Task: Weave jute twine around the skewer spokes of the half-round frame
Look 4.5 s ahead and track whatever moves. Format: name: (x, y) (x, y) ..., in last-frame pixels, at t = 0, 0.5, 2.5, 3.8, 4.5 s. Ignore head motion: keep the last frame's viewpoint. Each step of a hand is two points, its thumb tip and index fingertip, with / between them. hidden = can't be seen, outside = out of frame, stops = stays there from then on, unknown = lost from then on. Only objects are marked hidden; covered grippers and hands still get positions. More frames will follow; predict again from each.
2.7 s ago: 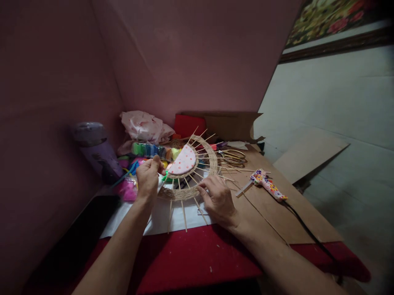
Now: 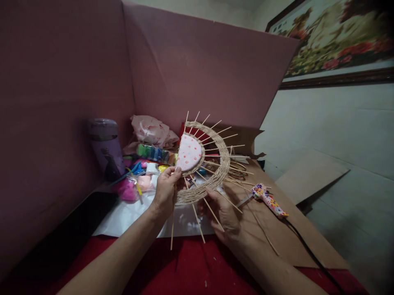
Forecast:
half-round woven skewer frame: (202, 161) (203, 159) (209, 155) (243, 99) (249, 163)
jute twine strand: (258, 224) (260, 224) (267, 215) (279, 207) (276, 207)
left hand: (185, 167)/(182, 171) (184, 167)/(181, 170) (196, 164)/(199, 156) (209, 118)/(202, 111) (216, 122)/(224, 125)
right hand: (206, 188)/(202, 192) (204, 192)/(200, 194) (215, 188)/(213, 181) (339, 163)/(306, 175) (354, 195)/(287, 188)

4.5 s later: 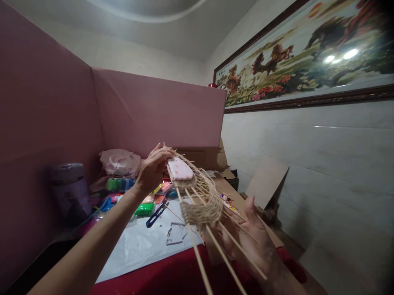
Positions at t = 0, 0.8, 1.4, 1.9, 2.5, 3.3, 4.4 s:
half-round woven skewer frame: (191, 184) (191, 187) (171, 202) (171, 204) (161, 196) stops
jute twine strand: (221, 213) (224, 213) (218, 217) (231, 196) (210, 208) (195, 217) (191, 215)
left hand: (168, 159)/(174, 159) (175, 188)/(180, 182) (158, 202)/(161, 195) (158, 203)/(162, 194) (152, 195)/(155, 187) (150, 195)/(152, 189) (149, 195)/(151, 190)
right hand: (245, 193)/(214, 197) (218, 218)/(210, 209) (220, 182)/(212, 183) (221, 168)/(222, 176) (211, 213)/(206, 209) (201, 219)/(201, 229) (201, 232)/(192, 225)

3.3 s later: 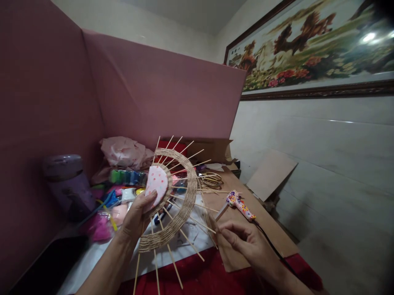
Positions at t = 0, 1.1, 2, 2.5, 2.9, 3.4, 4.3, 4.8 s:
half-round woven skewer frame: (169, 194) (169, 195) (172, 191) (173, 193) (171, 190) (161, 159) (150, 154) (148, 154)
jute twine strand: (213, 225) (207, 221) (205, 225) (202, 225) (192, 218) (207, 231) (197, 226) (190, 197)
left hand: (159, 194)/(161, 187) (157, 194)/(159, 188) (162, 193)/(161, 186) (165, 194)/(163, 185) (163, 188)/(165, 185) (155, 163)/(154, 160) (145, 158)/(148, 156) (142, 158)/(146, 158)
right hand: (221, 229)/(219, 239) (220, 243)/(210, 234) (204, 252)/(194, 241) (202, 249)/(192, 238) (194, 229)/(189, 227) (188, 189)/(184, 188) (189, 193)/(186, 189) (190, 196)/(188, 197)

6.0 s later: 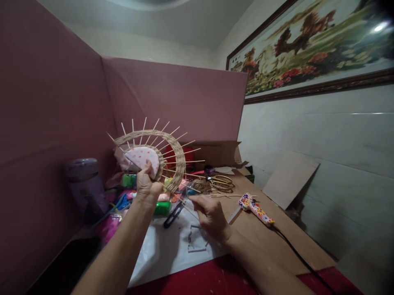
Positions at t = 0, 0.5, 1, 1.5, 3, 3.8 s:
half-round woven skewer frame: (155, 156) (163, 159) (162, 151) (167, 153) (163, 158) (177, 166)
jute twine strand: (188, 198) (195, 206) (198, 211) (201, 217) (205, 200) (213, 209)
left hand: (152, 162)/(153, 161) (160, 160)/(166, 160) (173, 165)/(173, 159) (176, 167)/(177, 165) (169, 167)/(170, 164) (183, 176)/(183, 171)

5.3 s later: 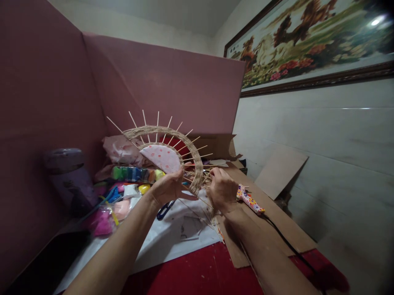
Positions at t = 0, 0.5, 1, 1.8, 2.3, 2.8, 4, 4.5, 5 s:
half-round woven skewer frame: (171, 152) (166, 151) (158, 148) (164, 159) (168, 167) (175, 167) (176, 172) stops
jute twine strand: (208, 201) (209, 200) (236, 198) (230, 190) (231, 205) (232, 211) (243, 227) (264, 212) (272, 209)
left hand: (184, 169)/(193, 168) (177, 170)/(184, 172) (169, 166)/(178, 166) (175, 171)/(183, 174) (176, 172)/(180, 182) (175, 175)/(174, 177) (188, 196)/(192, 199) (191, 198)/(195, 201) (187, 195)/(189, 205)
right hand: (212, 174)/(211, 175) (207, 175)/(209, 177) (214, 184)/(219, 188) (228, 186)/(234, 196) (232, 199)/(236, 209) (233, 211)/(234, 217) (305, 267)/(313, 285) (359, 242)/(346, 239) unknown

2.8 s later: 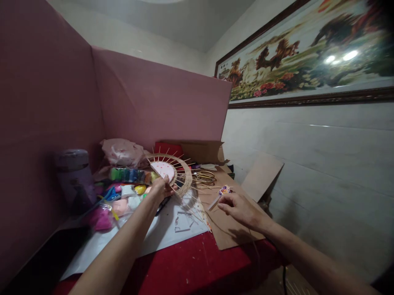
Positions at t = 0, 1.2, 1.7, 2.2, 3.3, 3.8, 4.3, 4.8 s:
jute twine strand: (219, 205) (226, 216) (240, 201) (247, 200) (226, 228) (197, 216) (194, 223) (196, 224)
left hand: (170, 176)/(169, 178) (183, 193)/(186, 196) (186, 194)/(189, 197) (182, 191)/(184, 200) (220, 223)/(225, 215) (191, 201)/(195, 205) (203, 208)/(200, 215) (204, 212)/(203, 214)
right hand: (219, 204)/(220, 209) (268, 240)/(274, 254) (294, 215)/(290, 215) unknown

